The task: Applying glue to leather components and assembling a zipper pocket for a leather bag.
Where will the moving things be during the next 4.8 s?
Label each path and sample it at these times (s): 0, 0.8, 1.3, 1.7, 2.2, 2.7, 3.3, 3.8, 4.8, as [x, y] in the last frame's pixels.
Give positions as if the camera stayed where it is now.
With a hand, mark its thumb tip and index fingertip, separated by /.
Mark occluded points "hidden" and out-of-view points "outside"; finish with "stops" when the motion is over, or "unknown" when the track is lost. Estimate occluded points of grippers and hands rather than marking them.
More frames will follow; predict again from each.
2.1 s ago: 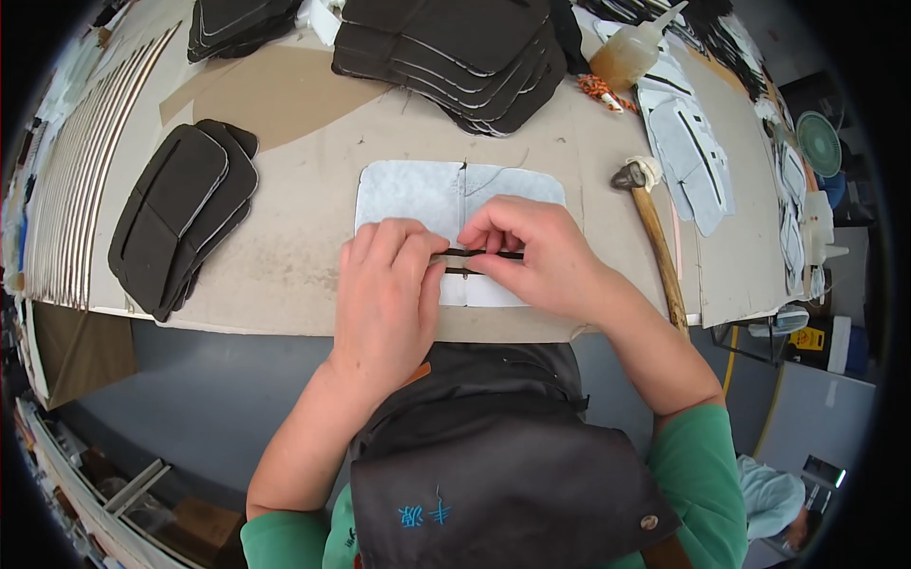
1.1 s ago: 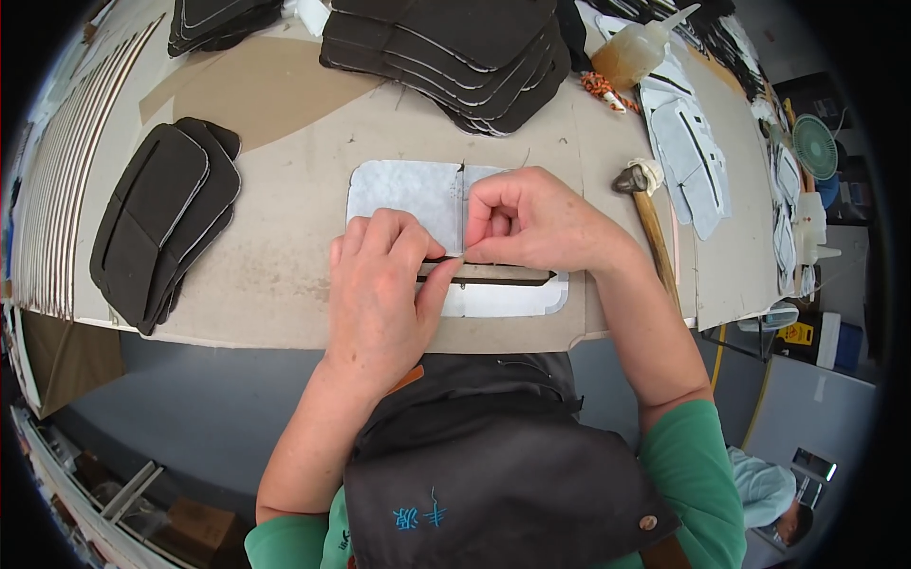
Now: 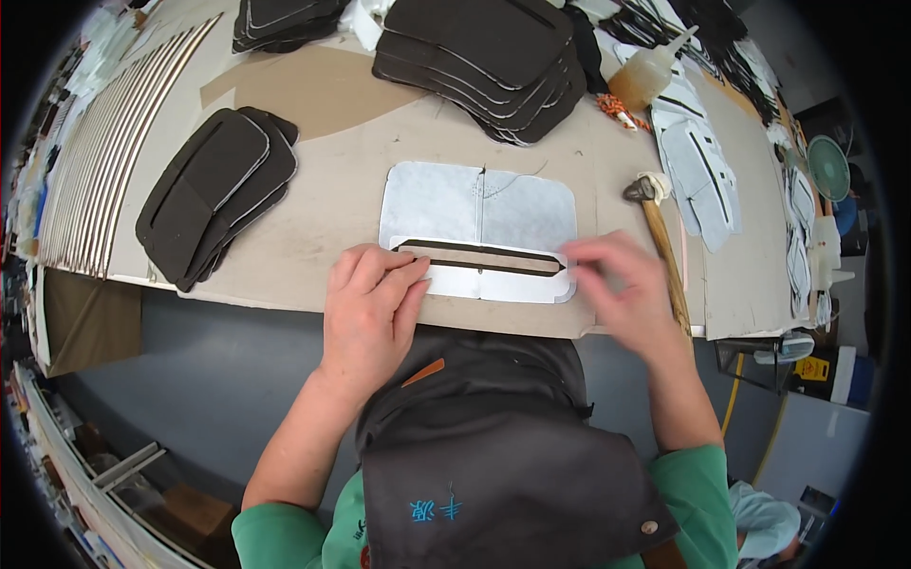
dark leather pocket panel with white backing: [480, 232] [484, 230] [479, 231] [479, 231] [481, 234] [481, 232] [481, 226] [484, 230] [514, 325]
wooden-handled hammer with cloth-wrapped head: [662, 242] [575, 278] [618, 240] [607, 230] [595, 263] [555, 291] [468, 265] [677, 247] [677, 262]
left hand: [414, 282]/[422, 261] [446, 245]/[447, 239] [444, 247]/[444, 243] [444, 246]/[442, 242] [439, 273]/[440, 268] [427, 288]/[425, 286] [396, 283]/[389, 285] [433, 284]/[447, 263] [433, 321]/[428, 298]
right hand: [580, 277]/[576, 255] [564, 291]/[586, 291] [595, 256]/[613, 262] [574, 256]/[598, 257] [576, 280]/[596, 286] [546, 304]/[572, 299] [460, 282]/[498, 275] [658, 246]/[667, 232] [590, 300]/[591, 269]

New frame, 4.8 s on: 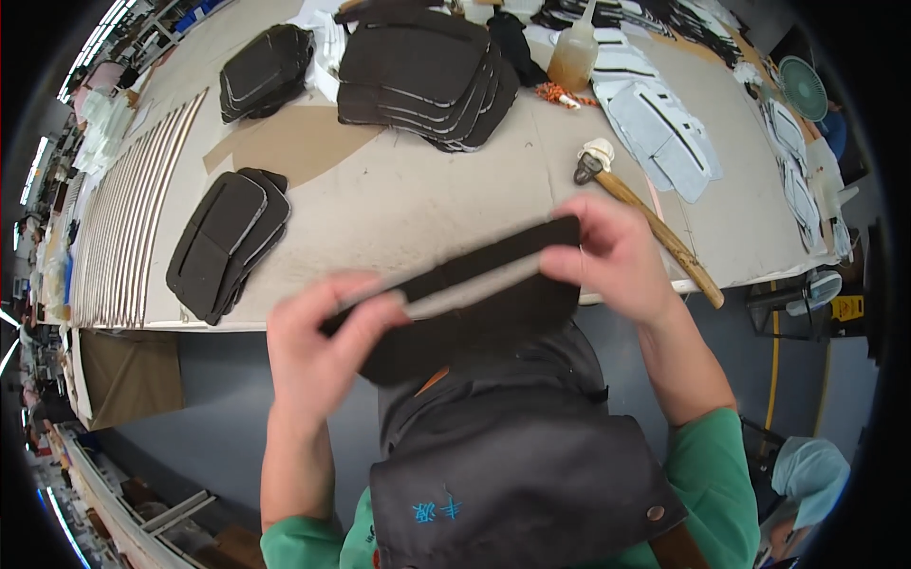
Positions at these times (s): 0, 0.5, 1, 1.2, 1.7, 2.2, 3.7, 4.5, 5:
dark leather pocket panel with white backing: [470, 302] [457, 256] [460, 262] [459, 264] [463, 270] [460, 277] [429, 198] [416, 205] [418, 198]
left hand: [398, 309]/[391, 291] [394, 226]/[396, 221] [397, 245]/[396, 218] [399, 247]/[396, 221] [401, 239]/[400, 223] [407, 247]/[402, 218] [398, 239]/[414, 226] [402, 243]/[396, 238] [412, 251]/[407, 241]
right hand: [540, 266]/[536, 238] [513, 201]/[511, 191] [521, 208]/[519, 198] [521, 207]/[519, 196] [519, 215]/[526, 209] [538, 232]/[548, 226] [424, 243]/[420, 231] [423, 227]/[422, 231] [428, 240]/[426, 235]

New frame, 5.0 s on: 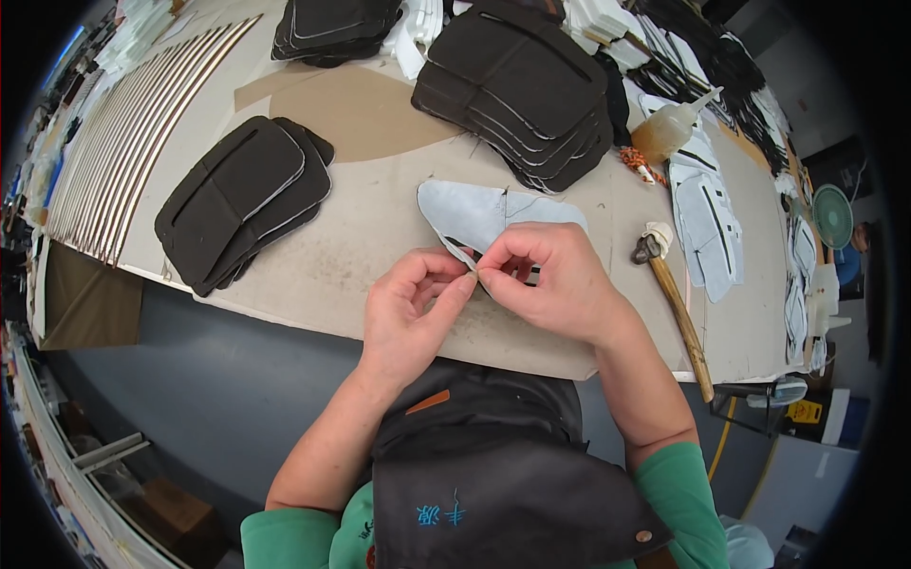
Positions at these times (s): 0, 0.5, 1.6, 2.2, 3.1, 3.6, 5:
dark leather pocket panel with white backing: [491, 230] [494, 228] [491, 227] [480, 237] [475, 250] [471, 252] [472, 242]
right hand: [492, 280]/[489, 273] [483, 278]/[488, 274] [486, 264]/[486, 259] [494, 259]/[495, 258] [498, 252]/[492, 257] [486, 262]/[483, 267] [483, 282]/[490, 281]

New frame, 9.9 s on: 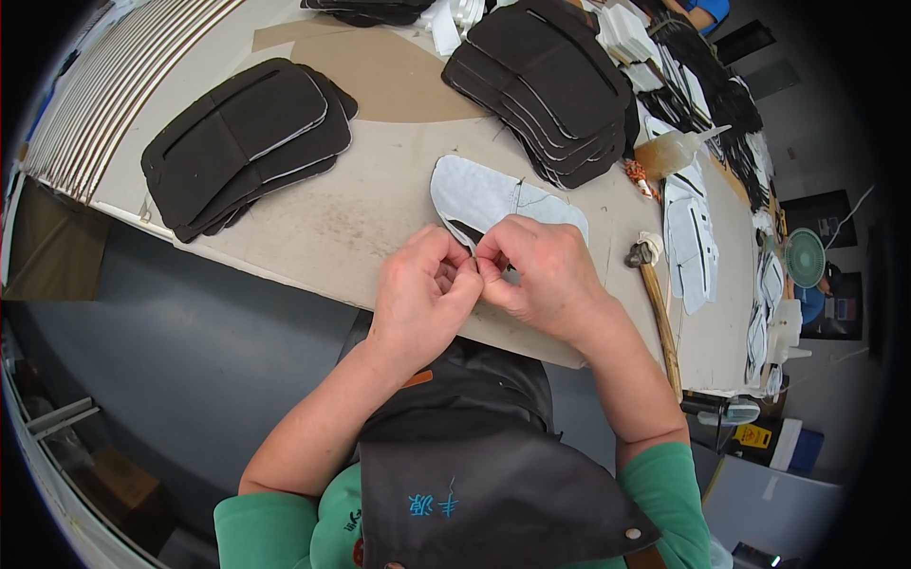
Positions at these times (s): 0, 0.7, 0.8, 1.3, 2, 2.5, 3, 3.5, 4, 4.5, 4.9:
dark leather pocket panel with white backing: [495, 212] [501, 217] [499, 217] [501, 214] [509, 220] [510, 221] [512, 224] [513, 225] [507, 230] [507, 229] [541, 238]
left hand: [471, 267]/[462, 272] [475, 266]/[468, 272] [473, 269]/[467, 272] [472, 267]/[467, 268] [458, 248]/[459, 259] [473, 264]/[469, 272] [479, 275]/[468, 281] [484, 279]/[473, 275] [450, 281]/[471, 268] [456, 285]/[472, 272] [490, 231]/[495, 224]
right hand: [484, 268]/[495, 258] [494, 264]/[493, 255] [494, 265]/[492, 259] [492, 264]/[496, 260] [495, 268]/[500, 265] [496, 271]/[497, 260] [497, 272]/[506, 270] [500, 272]/[512, 273] [497, 280]/[504, 278] [505, 275]/[512, 270] [525, 279]/[528, 252]

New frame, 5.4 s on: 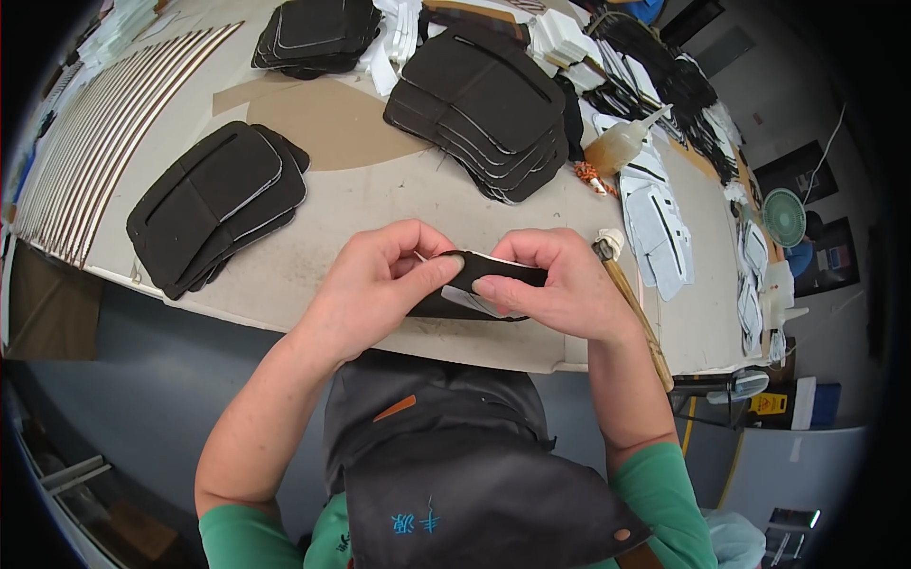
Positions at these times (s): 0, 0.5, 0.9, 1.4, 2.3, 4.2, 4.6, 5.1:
dark leather pocket panel with white backing: [477, 282] [445, 270] [417, 216] [434, 239] [490, 251] [497, 271] [494, 264] [494, 260]
thread snips with orange braided cord: [592, 178] [592, 178] [592, 178] [586, 220] [554, 355] [549, 360] [548, 357] [551, 352]
black cloth scrap: [571, 119] [571, 119] [571, 119] [569, 124] [588, 166] stops
left hand: [455, 271]/[448, 269] [391, 258]/[380, 234] [381, 275]/[382, 269] [404, 275]/[403, 265] [491, 291]/[507, 271] [503, 291]/[470, 264] [504, 291]/[475, 261] [499, 286]/[472, 255]
right hand: [485, 292]/[488, 290] [453, 249]/[459, 239] [422, 272]/[421, 264] [567, 170]/[577, 161] [534, 353]/[517, 347] [536, 345]/[531, 355] [537, 347]/[533, 345] [538, 344]/[531, 337]

